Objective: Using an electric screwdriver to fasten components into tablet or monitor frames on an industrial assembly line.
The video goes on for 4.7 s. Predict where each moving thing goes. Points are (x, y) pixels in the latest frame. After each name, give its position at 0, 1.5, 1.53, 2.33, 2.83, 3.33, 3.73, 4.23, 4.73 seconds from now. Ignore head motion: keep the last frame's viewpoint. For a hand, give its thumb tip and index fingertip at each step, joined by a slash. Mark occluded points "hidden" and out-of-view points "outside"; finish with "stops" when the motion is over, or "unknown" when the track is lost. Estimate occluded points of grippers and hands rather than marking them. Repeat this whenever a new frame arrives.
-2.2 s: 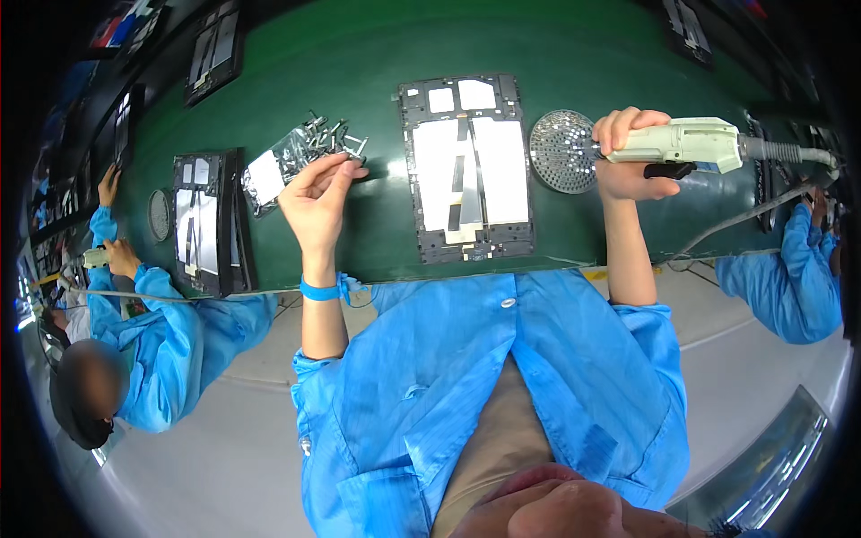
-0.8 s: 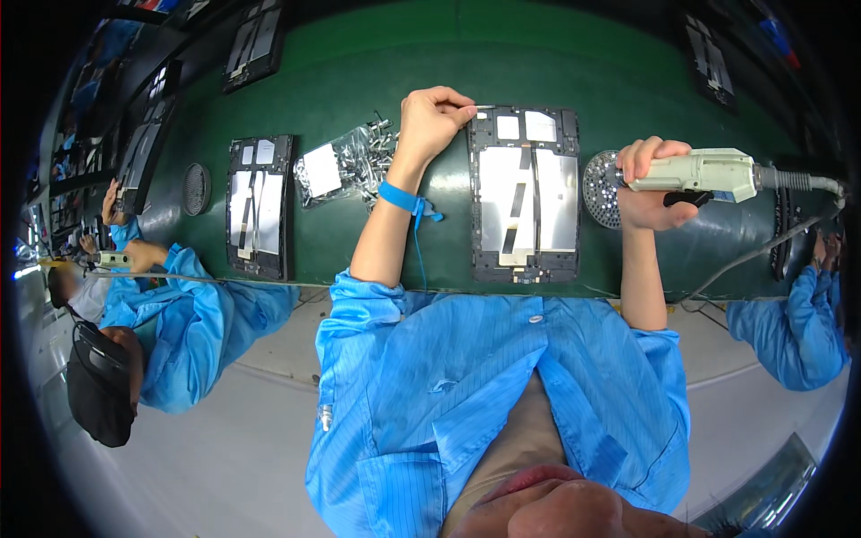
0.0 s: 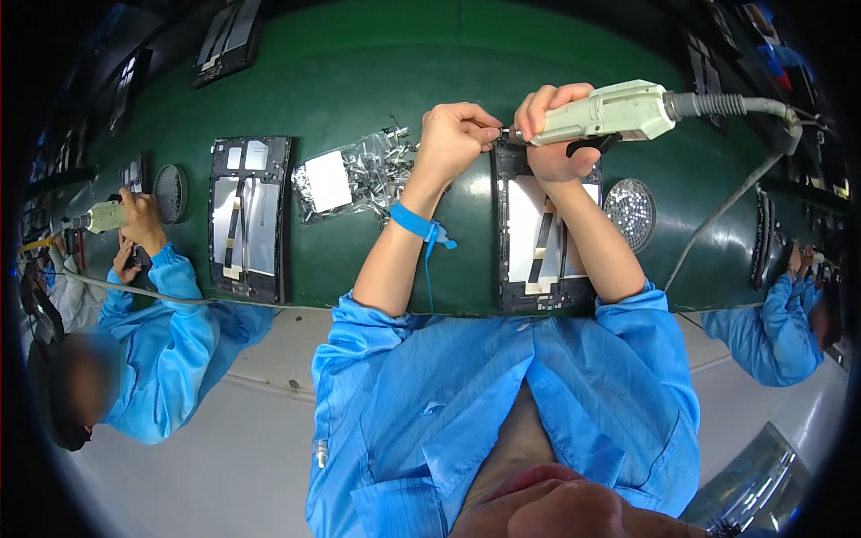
pale green electric screwdriver: (599, 116) (565, 115) (564, 115) (770, 198) (794, 236) (796, 242) (799, 252) (712, 232) (686, 219)
black tablet frame with silver panels: (546, 226) (546, 226) (546, 226) (537, 195) (515, 1) outside stops
black tablet frame with silver panels: (705, 74) (705, 74) (705, 74) (705, 74) (705, 74) (588, 33) (617, 38) (475, 177) (502, 201)
left hand: (495, 132)/(496, 125) (493, 132)/(495, 129) (493, 132)/(495, 129) (527, 290)/(547, 260) (501, 47)/(504, 21) (643, 58)/(598, 49) (648, 50)/(623, 27) (492, 237)/(450, 189) (503, 271)/(465, 222)
right hand: (596, 165)/(553, 98) (519, 154)/(522, 102) (517, 153)/(522, 102) (782, 232)/(793, 179) (802, 259)/(812, 228) (798, 266)/(812, 231) (795, 289)/(818, 238) (693, 260)/(697, 202) (667, 239)/(670, 199)

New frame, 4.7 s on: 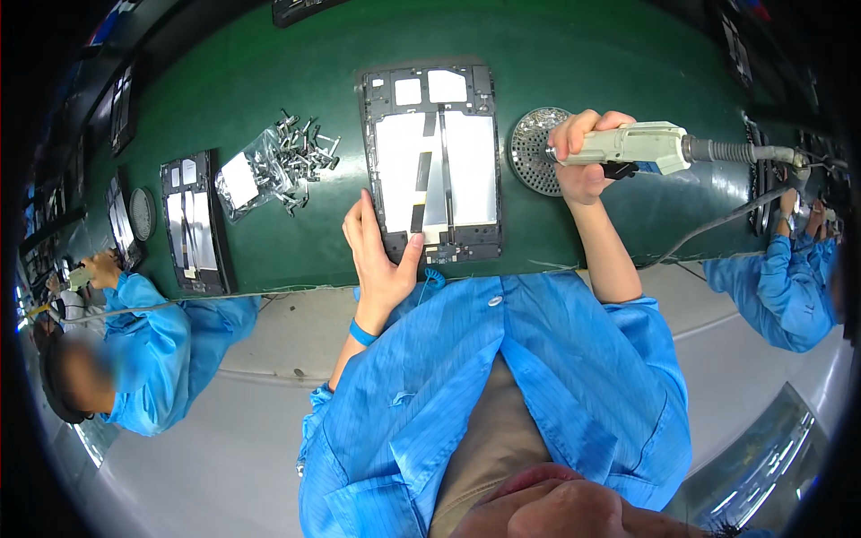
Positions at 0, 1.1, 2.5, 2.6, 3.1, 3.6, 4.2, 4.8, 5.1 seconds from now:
pale green electric screwdriver: (624, 145) (652, 163) (620, 155) (616, 156) (612, 155) (606, 149) (627, 107) (615, 101) (611, 102)
small metal bracket: hidden hidden hidden hidden hidden (333, 146) (353, 86) (379, 76) (378, 75)
left hand: (419, 236)/(364, 191) (535, 151)/(530, 145) (511, 189)/(514, 178) (511, 190)/(515, 177) (447, 228)/(451, 211) (335, 170)/(327, 154) (342, 85)/(344, 82) (365, 75)/(367, 75) (367, 76)/(369, 70)
right hand: (595, 172)/(602, 125) (629, 191)/(636, 136) (586, 183)/(594, 127) (577, 194)/(591, 132) (570, 201)/(590, 124) (562, 183)/(590, 117) (622, 159)/(606, 67) (608, 143)/(594, 68) (605, 146)/(588, 68)

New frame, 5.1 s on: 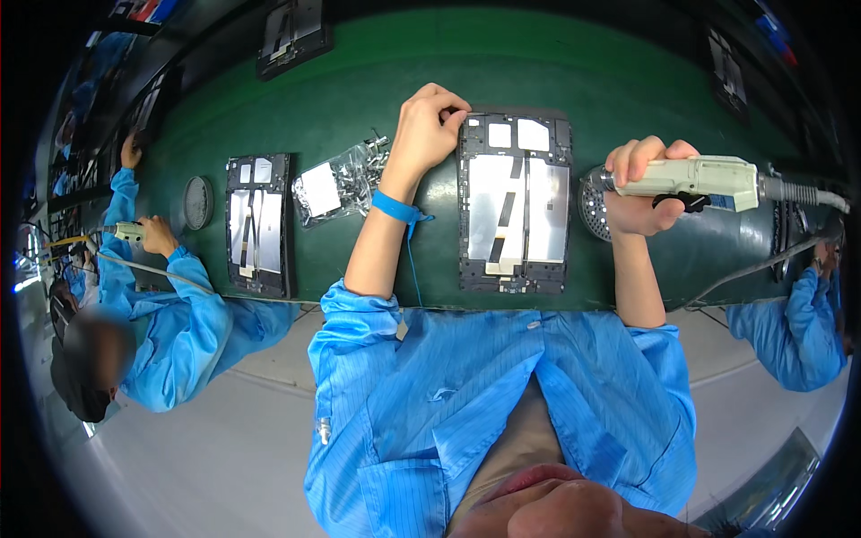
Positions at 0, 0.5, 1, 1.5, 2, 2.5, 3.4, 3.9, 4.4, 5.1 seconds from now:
pale green electric screwdriver: (686, 180) (661, 177) (673, 194) (648, 180) (629, 173) (606, 176) (843, 310) (837, 322) (837, 329) (750, 279)
black tablet frame with silver panels: (514, 202) (514, 202) (514, 202) (514, 202) (514, 202) (514, 202) (563, 130) outside outside outside
black tablet frame with silver panels: (727, 73) (727, 73) (727, 73) (727, 73) (727, 73) (727, 73) (727, 73) (727, 73) (755, 79) (608, 192)
small metal bracket: (472, 113) (505, 151) (549, 163) (548, 164) (543, 169) hidden hidden hidden hidden hidden
left hand: (462, 112)/(465, 107) (499, 152)/(498, 146) (532, 159)/(535, 155) (531, 160)/(532, 157) (527, 164)/(533, 160) (520, 156)/(523, 154) (527, 235)/(557, 210) (535, 25)/outside (699, 70)/(675, 57) (481, 208)/(457, 157)
right hand: (680, 218)/(669, 147) (635, 242)/(627, 138) (616, 240)/(645, 146) (593, 221)/(623, 140) (537, 190)/(597, 138) (506, 172)/(564, 144) unknown

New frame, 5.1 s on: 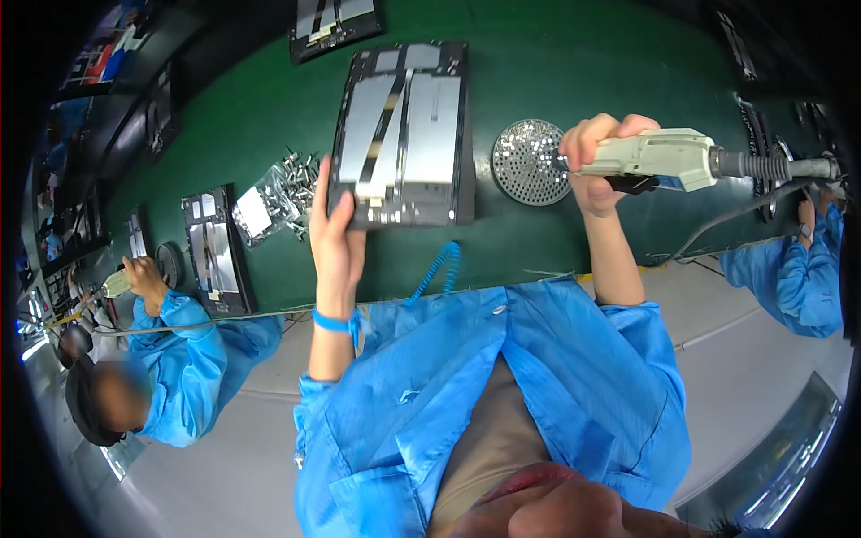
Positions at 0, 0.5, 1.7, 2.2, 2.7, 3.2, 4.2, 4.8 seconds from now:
pale green electric screwdriver: (642, 157) (608, 149) (585, 164) (593, 157) (605, 147) (612, 134) (548, 108) (345, 83)
black tablet frame with silver panels: (402, 134) (412, 184) stops
small metal bracket: hidden hidden hidden hidden (330, 170) (321, 140) (366, 115) (371, 121)
left hand: (349, 193)/(331, 160) (429, 270)/(372, 220) (343, 288)/(345, 278) (383, 225)/(372, 202) (332, 184)/(326, 176) (313, 149)/(315, 147) (358, 122)/(356, 117) (361, 125)/(364, 121)
right hand: (586, 184)/(623, 129) (568, 166)/(594, 130) (548, 203)/(562, 144) (544, 191)/(574, 135) (580, 190)/(590, 109) (598, 184)/(595, 88) (544, 165)/(529, 66) (324, 127)/(339, 74)

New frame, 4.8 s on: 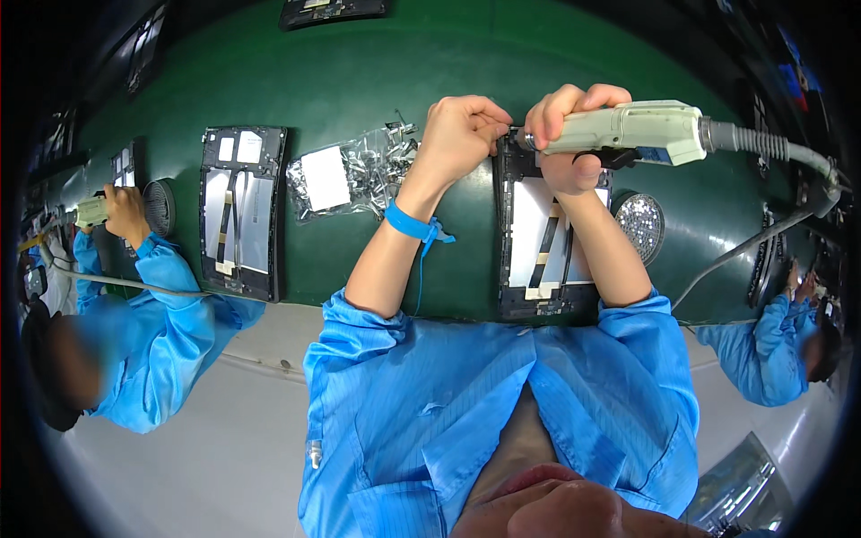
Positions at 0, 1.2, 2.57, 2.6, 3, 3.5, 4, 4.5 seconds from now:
pale green electric screwdriver: (619, 132) (593, 125) (592, 131) (593, 131) (596, 132) (771, 246) (781, 259) (784, 261)
black tablet frame with silver panels: (550, 229) (550, 229) (550, 229) (550, 229) (550, 229) (550, 229) (546, 216) (594, 246)
left hand: (501, 127)/(505, 124) (500, 132)/(503, 127) (498, 130)/(504, 125) (500, 131)/(505, 126) (499, 127)/(506, 123) (499, 152)/(496, 119) (517, 270)/(485, 266) (523, 319)/(490, 234)
right hand: (590, 168)/(586, 98) (537, 147)/(566, 97) (508, 136)/(554, 102) (511, 139)/(557, 103) (513, 139)/(564, 106) (767, 323)/(802, 223) (787, 324)/(810, 253) (786, 330)/(806, 259)

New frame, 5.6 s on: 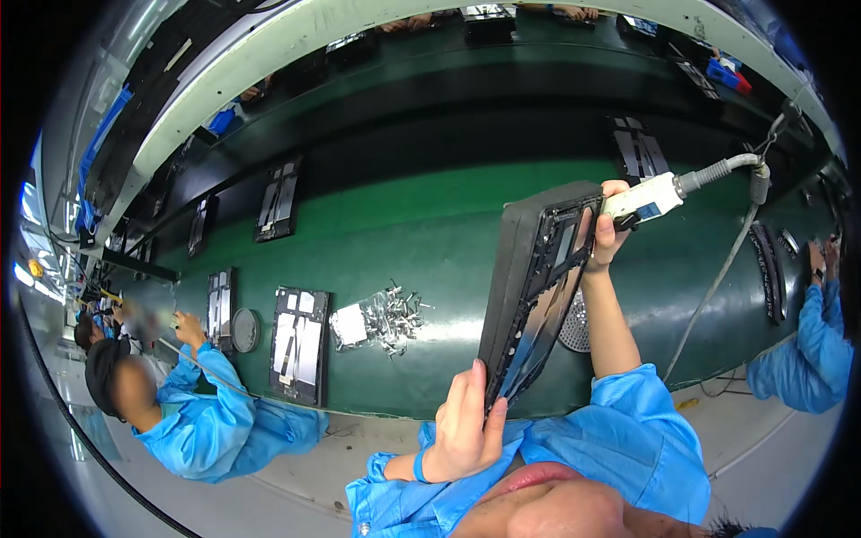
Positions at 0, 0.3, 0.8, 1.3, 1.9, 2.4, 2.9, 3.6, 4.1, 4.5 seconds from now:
pale green electric screwdriver: (639, 203) (642, 203) (638, 213) (735, 263) (747, 246) (752, 255) (667, 294) (644, 285) (631, 296) (625, 300)
black tablet frame with silver panels: (541, 296) (544, 291) (534, 293) (467, 191) (430, 166) stops
black tablet frame with silver panels: (639, 148) (639, 148) (639, 148) (639, 148) (613, 154) (609, 156) (498, 316) (499, 330) stops
left hand: (503, 401)/(477, 357) (503, 400)/(482, 359) (499, 395)/(475, 357) (445, 208)/(441, 190) (597, 171)/(564, 178) (589, 151)/(550, 138) (461, 348)/(441, 318) (486, 441)/(483, 432) (453, 367)/(443, 340) (463, 354)/(453, 328)
right hand: (598, 216)/(603, 190) (600, 220)/(603, 191) (598, 235)/(629, 177) (692, 276)/(755, 237) (723, 255)/(766, 221) (734, 276)/(767, 220) (626, 309)/(672, 264) (625, 306)/(643, 257) (607, 317)/(621, 277) (597, 316)/(614, 284)

